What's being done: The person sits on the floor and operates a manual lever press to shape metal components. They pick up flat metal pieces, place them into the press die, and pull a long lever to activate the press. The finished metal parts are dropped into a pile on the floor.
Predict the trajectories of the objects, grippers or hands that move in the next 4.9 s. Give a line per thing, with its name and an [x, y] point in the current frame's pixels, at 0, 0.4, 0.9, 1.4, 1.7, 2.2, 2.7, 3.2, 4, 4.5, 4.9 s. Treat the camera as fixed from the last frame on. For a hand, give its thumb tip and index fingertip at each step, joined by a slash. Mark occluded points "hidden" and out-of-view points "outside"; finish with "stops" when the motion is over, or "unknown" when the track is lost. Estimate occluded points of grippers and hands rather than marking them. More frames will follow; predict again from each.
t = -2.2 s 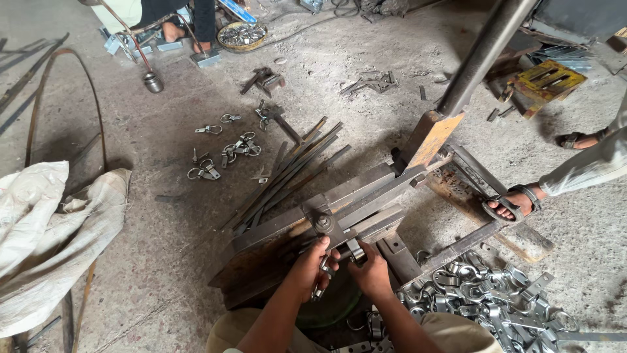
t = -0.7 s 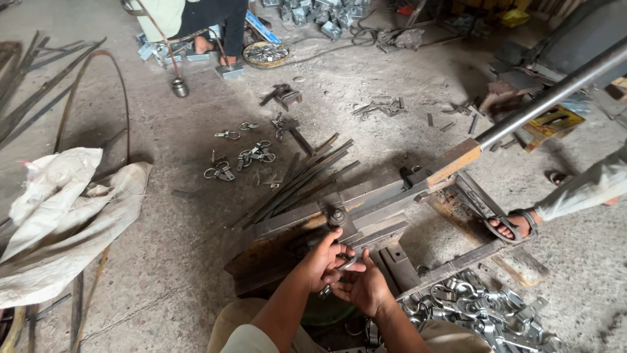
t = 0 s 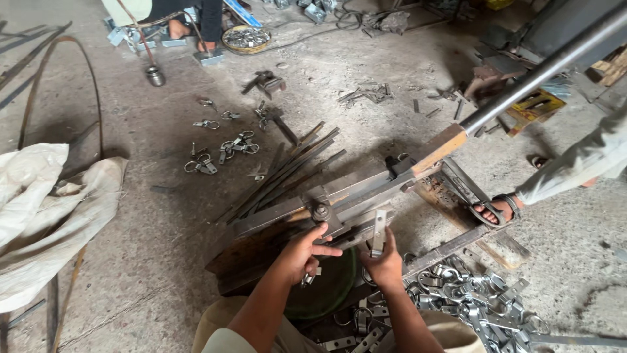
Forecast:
metal strap bracket with ring: [378, 238] [370, 238] [355, 250] [352, 251] [362, 244] [379, 233] [357, 237] [351, 245] [389, 270] [273, 94] [216, 156]
metal strap bracket with ring: [310, 277] [311, 281] [313, 278] [312, 278] [313, 276] [313, 276] [313, 275] [314, 277] [312, 277] [321, 275] [339, 269]
left hand: [323, 225]/[330, 239] [324, 226]/[331, 241] [327, 226]/[334, 235] [326, 225]/[333, 241] [325, 223]/[330, 238] [326, 225]/[330, 238] [326, 225]/[334, 236] [326, 227]/[333, 238] [323, 224]/[327, 240] [329, 226]/[333, 241] [325, 225]/[343, 246]
right hand: [363, 253]/[389, 229] [361, 255]/[372, 237] [349, 265]/[356, 248] [346, 270]/[359, 241] [359, 261]/[370, 241] [368, 249]/[382, 240] [349, 251]/[363, 235] [344, 257]/[356, 239] [390, 250]/[392, 247] [352, 258]/[343, 287] [348, 252]/[326, 271]

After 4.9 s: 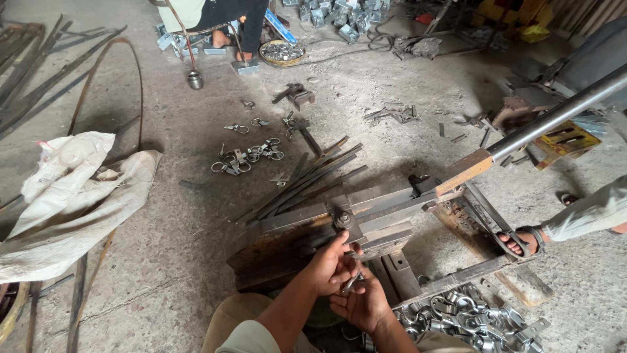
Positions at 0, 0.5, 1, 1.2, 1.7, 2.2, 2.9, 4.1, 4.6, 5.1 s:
metal strap bracket with ring: [353, 277] [379, 252] [373, 258] [370, 256] [372, 257] [371, 259] [366, 262] [388, 253] [387, 245] [369, 259]
left hand: [344, 231]/[360, 255] [339, 231]/[343, 240] [360, 208]/[344, 179] [365, 225]/[358, 188] [359, 216]/[352, 185] [356, 219]/[346, 192] stops
right hand: [362, 261]/[339, 277] [372, 274]/[390, 260] [367, 275]/[379, 256] [363, 276]/[375, 257] [363, 272]/[378, 255] [363, 273]/[377, 255] [359, 281]/[372, 268] [379, 273]/[398, 257] [376, 257]/[394, 248] [359, 267]/[372, 252]

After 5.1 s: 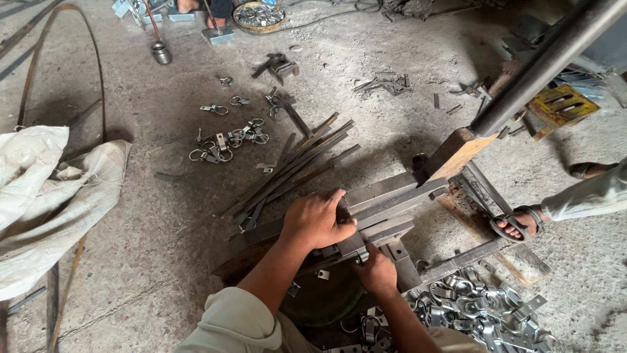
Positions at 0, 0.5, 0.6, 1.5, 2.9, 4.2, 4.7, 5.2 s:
metal strap bracket with ring: [362, 255] [361, 255] [360, 254] [360, 254] [241, 102] [230, 166] stops
bunch of metal ring brackets: hidden hidden hidden hidden hidden [378, 322] [364, 307] [404, 292]
left hand: [351, 222]/[340, 192] [350, 222]/[339, 195] [351, 223]/[338, 194] [350, 224]/[337, 193] [347, 215]/[338, 179] [378, 328]/[379, 293] [374, 315]/[365, 285] [405, 276]/[398, 269]
right hand: [352, 264]/[366, 247] [351, 266]/[365, 247] [351, 266]/[366, 247] [350, 262]/[366, 244] [370, 316]/[370, 304] [398, 312]/[392, 301] [444, 314]/[435, 298] [431, 279]/[429, 264]

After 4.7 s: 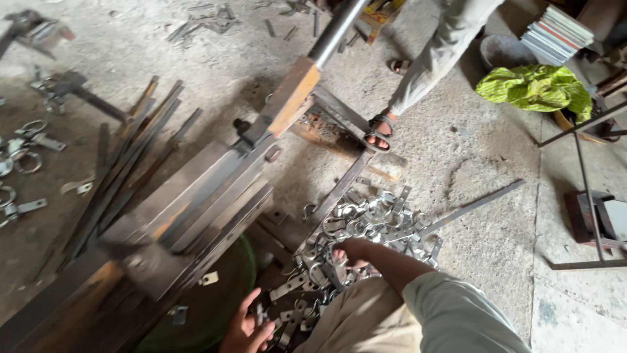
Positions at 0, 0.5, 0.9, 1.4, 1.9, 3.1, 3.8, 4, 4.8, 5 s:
bunch of metal ring brackets: [261, 318] [294, 283] [291, 276] [295, 284] [312, 269] [331, 265] [332, 272] [329, 272] [324, 305] [297, 324]
metal strap bracket with ring: hidden hidden hidden hidden hidden hidden hidden hidden [358, 248] [294, 295]
left hand: [272, 323]/[257, 289] [286, 268]/[283, 258] [296, 269]/[284, 255] [300, 273]/[291, 256] [304, 265]/[297, 247] [314, 260]/[336, 248] [321, 268]/[320, 257] [320, 272]/[317, 257] [316, 301]/[315, 280] [316, 324]/[295, 300]
right hand: [349, 267]/[338, 256] [318, 252]/[312, 237] [332, 253]/[319, 233] [366, 233]/[371, 216] [359, 259]/[351, 231] [349, 280]/[339, 240] [383, 275]/[405, 253] [383, 279]/[395, 260] [347, 263]/[351, 244] [296, 300]/[301, 278]

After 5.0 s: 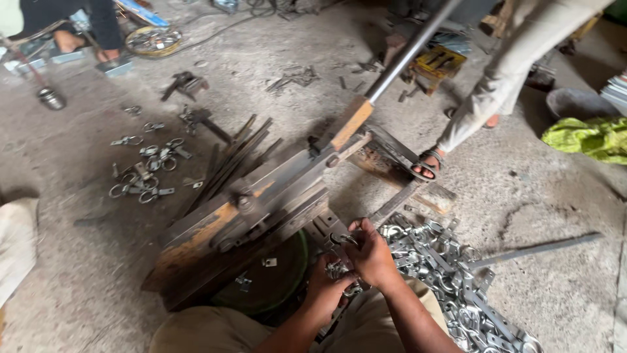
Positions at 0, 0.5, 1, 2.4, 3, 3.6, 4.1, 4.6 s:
bunch of metal ring brackets: [341, 273] [302, 292] [309, 299] [257, 251] [251, 250] stops
metal strap bracket with ring: [343, 241] [312, 265] [316, 269] [331, 221] [307, 228] [293, 241] [289, 242] [297, 235]
left hand: [356, 272]/[341, 258] [262, 272]/[289, 268] [306, 285]/[316, 286] [258, 225]/[255, 242] [255, 230]/[254, 245] [256, 232]/[256, 244] [253, 231]/[256, 243] [251, 230]/[252, 245]
right hand: [344, 245]/[349, 230] [332, 281]/[335, 268] [308, 279]/[316, 263] [328, 239]/[332, 237] [307, 249]/[322, 236] [292, 260]/[302, 239] [287, 262]/[296, 241] [296, 253]/[305, 235]

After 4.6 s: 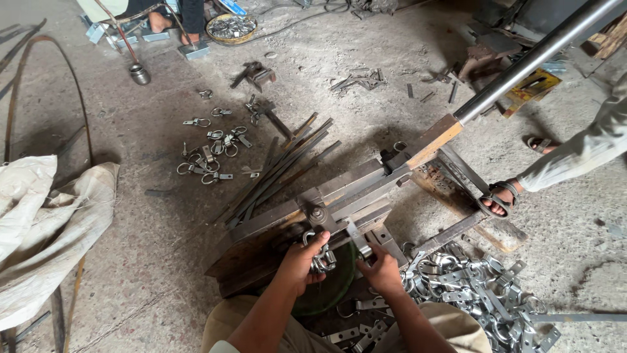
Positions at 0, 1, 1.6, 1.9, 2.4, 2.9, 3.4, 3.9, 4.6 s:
bunch of metal ring brackets: [319, 254] [323, 254] [323, 256] [323, 256] [325, 267] [326, 270] [321, 268] [328, 264] [329, 265]
metal strap bracket with ring: [360, 242] [350, 241] [351, 239] [402, 256] [263, 109] hidden hidden hidden hidden
metal strap bracket with ring: hidden hidden hidden hidden hidden [362, 272] [367, 235] [357, 245] [351, 248]
left hand: [326, 234]/[322, 248] [327, 235]/[326, 250] [326, 236]/[326, 250] [327, 234]/[325, 251] [328, 232]/[337, 255] [329, 235]/[339, 260] [326, 236]/[325, 257] stops
right hand: [357, 261]/[367, 244] [345, 252]/[354, 234] [346, 251]/[356, 232] [395, 248]/[392, 253] [371, 233]/[363, 234] [365, 252]/[364, 251] [362, 258]/[375, 233] [355, 262]/[360, 235] [346, 266]/[354, 240]

